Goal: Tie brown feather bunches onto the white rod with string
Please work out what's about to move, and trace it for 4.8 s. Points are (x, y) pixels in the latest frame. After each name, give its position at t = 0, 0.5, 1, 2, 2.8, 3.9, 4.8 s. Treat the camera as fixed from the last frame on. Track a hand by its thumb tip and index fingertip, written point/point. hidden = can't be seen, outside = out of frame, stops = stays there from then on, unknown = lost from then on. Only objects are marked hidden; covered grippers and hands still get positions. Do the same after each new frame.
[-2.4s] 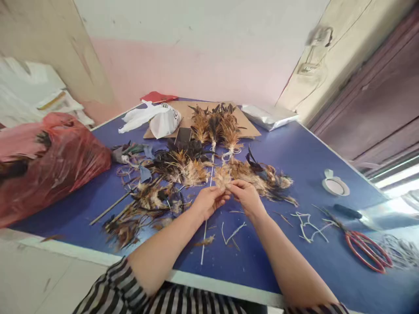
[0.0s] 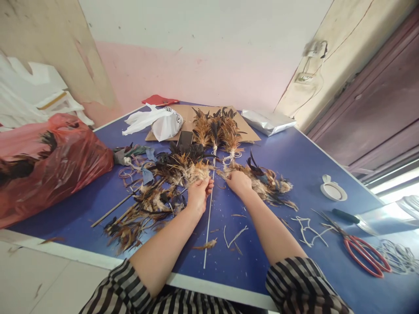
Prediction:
small brown feather bunch: (202, 172) (213, 177) (212, 177) (199, 167) (198, 170) (217, 181) (214, 178)
left hand: (211, 178)/(211, 179) (220, 183)/(219, 184) (220, 184)/(220, 183) (206, 175)/(207, 175) (206, 176)/(206, 176) (222, 188)/(222, 189) (223, 186)/(223, 188)
right hand: (228, 180)/(229, 182) (223, 184)/(223, 188) (220, 186)/(218, 187) (225, 172)/(226, 177) (241, 184)/(238, 184) (226, 190)/(224, 192) (245, 178)/(243, 178)

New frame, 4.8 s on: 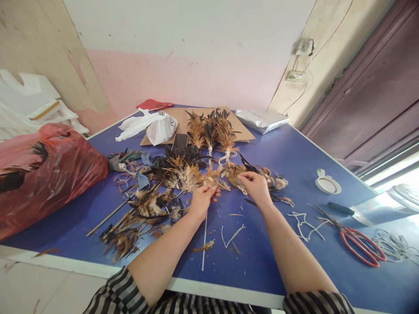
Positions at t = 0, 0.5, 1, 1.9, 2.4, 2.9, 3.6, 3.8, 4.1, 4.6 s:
small brown feather bunch: (209, 179) (207, 177) (208, 177) (227, 178) (236, 177) (235, 175) (229, 179) (227, 180) stops
left hand: (219, 187)/(218, 189) (215, 184)/(215, 185) (216, 186)/(216, 186) (229, 186)/(229, 186) (235, 184)/(236, 184) (233, 177)/(232, 177) (233, 189)/(232, 191) (230, 188)/(229, 189) (228, 192)/(228, 191) (228, 195)/(226, 192)
right hand: (239, 177)/(238, 177) (250, 179)/(247, 179) (247, 181)/(246, 182) (236, 186)/(239, 189) (245, 183)/(249, 183) (248, 182)/(252, 180) (234, 191)/(235, 188) (234, 190)/(236, 186) (230, 191)/(233, 186) (228, 194)/(229, 194)

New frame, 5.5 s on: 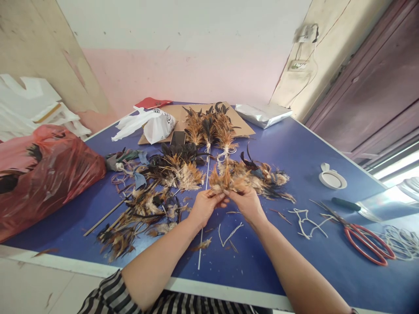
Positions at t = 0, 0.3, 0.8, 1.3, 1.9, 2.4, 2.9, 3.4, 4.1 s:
small brown feather bunch: (225, 182) (225, 183) (230, 185) (230, 188) (221, 185) (222, 186) (220, 181) (230, 188) (230, 189)
left hand: (226, 195)/(227, 194) (226, 194)/(226, 200) (229, 201)/(232, 203) (230, 204)/(230, 208) (225, 197)/(228, 198) (224, 194)/(229, 195) (223, 192)/(226, 194) (232, 203)/(232, 214) (231, 202)/(229, 211)
right hand: (226, 190)/(224, 189) (225, 194)/(224, 196) (227, 195)/(222, 191) (228, 199)/(225, 196) (226, 196)/(225, 184) (226, 196)/(229, 173) (227, 195)/(229, 184) (227, 201)/(226, 202) (224, 198)/(222, 198)

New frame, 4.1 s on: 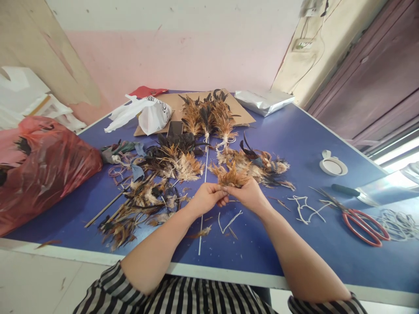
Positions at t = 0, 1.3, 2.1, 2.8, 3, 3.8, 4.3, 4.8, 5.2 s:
small brown feather bunch: (230, 178) (232, 187) (233, 192) (234, 184) (234, 185) (235, 186) (237, 187) (237, 190) (238, 190)
short white string piece: (228, 225) (231, 225) (241, 209) (241, 201) (240, 201) (242, 204) (243, 207) (243, 211) (243, 212)
left hand: (231, 191)/(229, 200) (235, 201)/(238, 202) (237, 203)/(238, 207) (237, 197)/(239, 200) (239, 199)/(240, 201) (239, 202)/(240, 204) (240, 203)/(242, 207) (237, 204)/(240, 211) (236, 206)/(240, 210)
right hand: (223, 187)/(222, 187) (247, 208)/(245, 211) (247, 200)/(246, 201) (244, 201)/(244, 202) (242, 201)/(242, 203) (247, 200)/(245, 200) (247, 198)/(245, 198) (254, 196)/(251, 198) (246, 202)/(246, 207)

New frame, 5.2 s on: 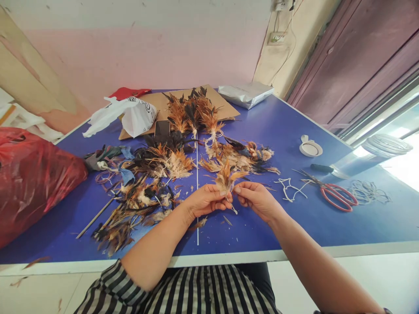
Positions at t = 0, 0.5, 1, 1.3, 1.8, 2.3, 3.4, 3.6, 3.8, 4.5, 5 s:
small brown feather bunch: (227, 180) (227, 180) (228, 180) (228, 180) (228, 180) (226, 180) (213, 166) (208, 163) (214, 167) (220, 175) (220, 177)
short white string piece: (232, 197) (233, 198) (233, 198) (233, 198) (233, 198) (232, 193) (214, 198) (211, 197) (213, 199) (214, 204) (213, 207)
left hand: (227, 194)/(231, 198) (228, 194)/(232, 198) (229, 195)/(232, 199) (228, 194)/(232, 198) (228, 194)/(232, 198) (228, 195)/(231, 199) (218, 180)/(222, 180) (212, 173)/(216, 174) (216, 180)/(219, 181) (222, 187)/(224, 190) (220, 193)/(219, 199)
right hand: (235, 189)/(236, 194) (236, 189)/(235, 192) (236, 188)/(236, 192) (235, 189)/(236, 191) (235, 190)/(235, 192) (243, 180)/(241, 182) (242, 161)/(245, 162) (231, 167)/(234, 168) (227, 165)/(230, 167) (227, 163)/(228, 164) (216, 188)/(212, 190)

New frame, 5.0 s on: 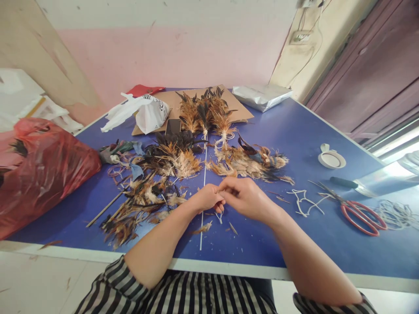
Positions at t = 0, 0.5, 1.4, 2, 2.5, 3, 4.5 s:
small brown feather bunch: (228, 181) (235, 179) (225, 172) (222, 169) (225, 176) (223, 166) (222, 168)
left hand: (227, 198)/(226, 204) (235, 191)/(236, 198) (229, 184)/(226, 194) (222, 181)/(224, 186) (222, 199)/(223, 204) (225, 180)/(226, 186) (225, 180)/(223, 189)
right hand: (224, 193)/(219, 195) (228, 177)/(226, 179) (227, 183)/(229, 186) (228, 180)/(230, 179) (224, 190)/(216, 187) (229, 178)/(232, 178) (225, 180)/(228, 180)

